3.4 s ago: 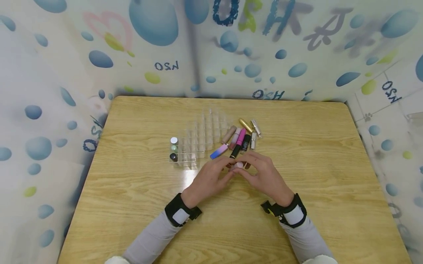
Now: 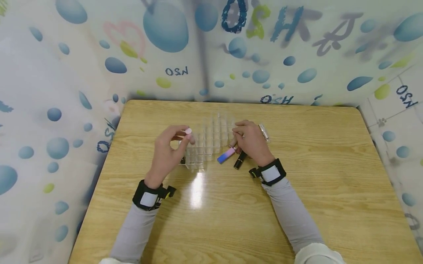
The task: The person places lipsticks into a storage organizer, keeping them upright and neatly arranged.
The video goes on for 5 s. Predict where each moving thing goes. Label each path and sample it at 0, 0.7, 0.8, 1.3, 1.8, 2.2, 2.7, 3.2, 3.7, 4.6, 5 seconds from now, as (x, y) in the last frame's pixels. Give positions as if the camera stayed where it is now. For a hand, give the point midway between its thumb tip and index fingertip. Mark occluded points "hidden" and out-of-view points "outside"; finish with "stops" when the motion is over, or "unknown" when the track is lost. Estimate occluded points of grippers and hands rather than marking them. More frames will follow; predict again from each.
left hand: (187, 133) (184, 127) (185, 128) (185, 131) (188, 134) (189, 135) (188, 133) (191, 134) (208, 145) (224, 164) (222, 166)
right hand: (230, 131) (230, 133) (230, 132) (230, 132) (230, 132) (230, 132) (230, 132) (229, 133) (234, 136) (226, 151) (225, 152)

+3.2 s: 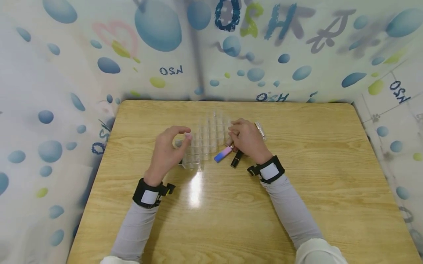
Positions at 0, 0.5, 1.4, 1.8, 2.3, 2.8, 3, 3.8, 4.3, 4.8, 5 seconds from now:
blue and pink gradient lipstick: (223, 153) (223, 153) (223, 154) (222, 155) (224, 155) (226, 160) (225, 161) (224, 161) (225, 162) stops
left hand: (186, 134) (204, 145) (221, 164) (219, 166) (217, 160) (219, 160) (219, 162) (220, 163) stops
right hand: (225, 132) (230, 135) (223, 150) (221, 151) (224, 154) (226, 160) (226, 161) (228, 162) (227, 164) stops

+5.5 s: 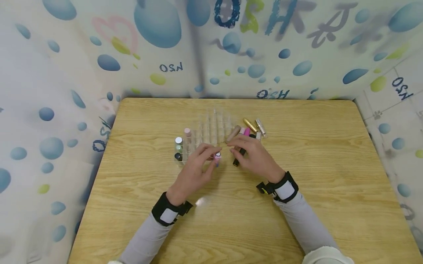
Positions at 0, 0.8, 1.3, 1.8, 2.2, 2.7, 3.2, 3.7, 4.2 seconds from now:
blue and pink gradient lipstick: (217, 158) (207, 153) (200, 148) (192, 140) (186, 137) (186, 137) (186, 138) stops
left hand: (217, 156) (204, 150) (196, 146) (189, 137) (183, 134) (182, 135) (182, 136) (183, 139) (184, 140)
right hand: (225, 149) (225, 128) stops

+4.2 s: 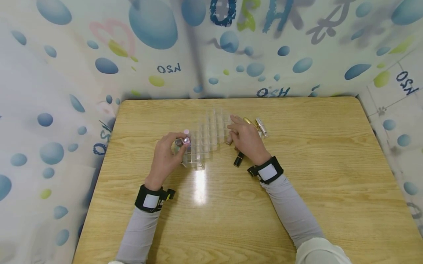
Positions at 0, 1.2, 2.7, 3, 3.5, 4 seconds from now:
black lipstick with gold band: (239, 158) (239, 158) (238, 159) (238, 162) (236, 167) (236, 168)
left hand: (184, 141) (198, 147) (228, 164) (229, 164) (231, 168) (231, 168)
right hand: (226, 129) (227, 130) (239, 159) (239, 163) (237, 168) (234, 168)

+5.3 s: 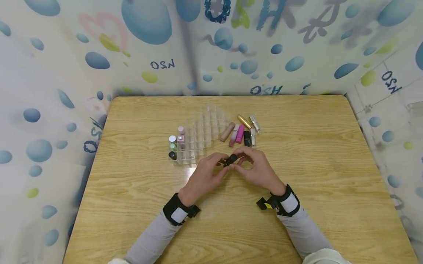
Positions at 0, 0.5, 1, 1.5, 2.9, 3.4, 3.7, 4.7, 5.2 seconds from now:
black lipstick with gold band: (230, 160) (229, 161) (227, 160) (221, 158) (203, 152) (187, 144) (180, 142) (178, 144) (178, 145)
left hand: (227, 163) (226, 162) (226, 162) (219, 158) (200, 150) (182, 141) (176, 140) (173, 143) (175, 145)
right hand: (227, 162) (226, 163) (224, 164) (225, 147) (219, 125) stops

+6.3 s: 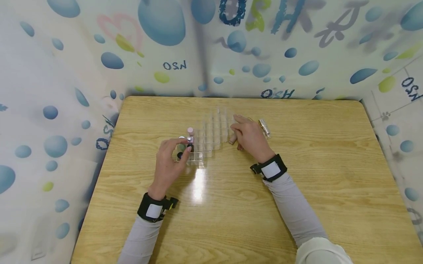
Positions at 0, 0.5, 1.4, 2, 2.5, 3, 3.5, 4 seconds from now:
silver lipstick: hidden hidden hidden (262, 139) (266, 142) (264, 147) (247, 162) (240, 169)
left hand: (185, 145) (207, 151) (223, 159) (231, 166) (232, 167) (232, 166) (234, 165) (235, 169)
right hand: (228, 128) (228, 129) (248, 133) (258, 142) (264, 146) (262, 151) (245, 165) (239, 170)

